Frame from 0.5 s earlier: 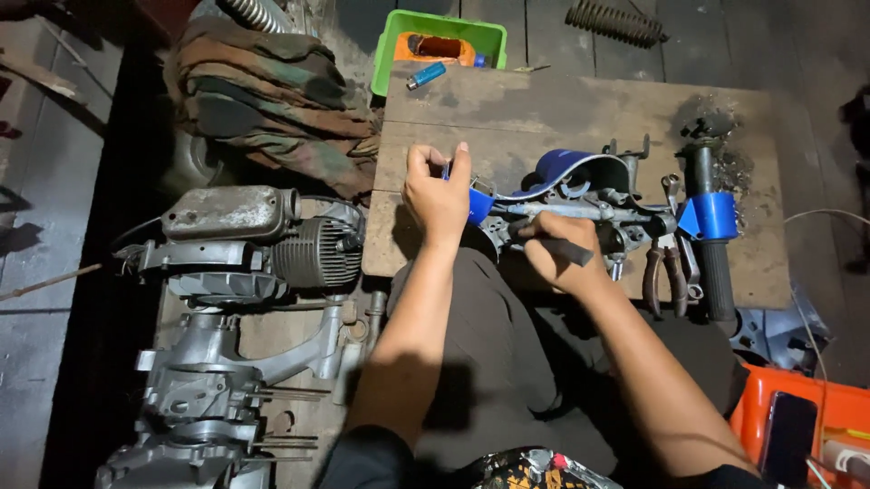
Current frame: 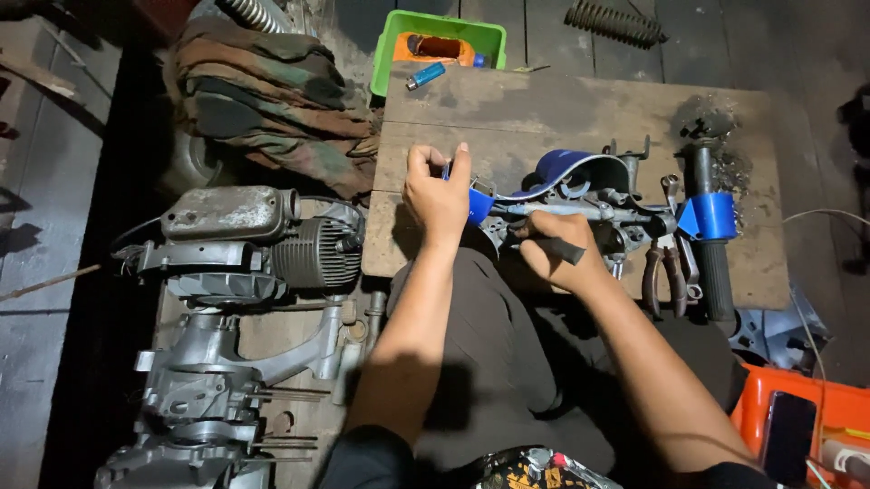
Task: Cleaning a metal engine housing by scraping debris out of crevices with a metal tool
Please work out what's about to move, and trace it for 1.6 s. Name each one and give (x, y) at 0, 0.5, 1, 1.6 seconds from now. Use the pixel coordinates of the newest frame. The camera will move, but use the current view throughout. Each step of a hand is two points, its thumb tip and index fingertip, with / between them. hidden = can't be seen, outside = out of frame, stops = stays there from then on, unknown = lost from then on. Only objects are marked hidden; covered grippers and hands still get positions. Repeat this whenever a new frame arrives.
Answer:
flat metal scraping tool: (548, 243) (546, 244) (642, 247) (645, 247)
left hand: (461, 150)/(440, 167) (458, 151)/(440, 167) (455, 148)/(435, 164) (442, 148)/(426, 159)
right hand: (531, 240)/(526, 239) (528, 241)/(527, 243) (613, 241)/(614, 227) (608, 239)/(620, 274)

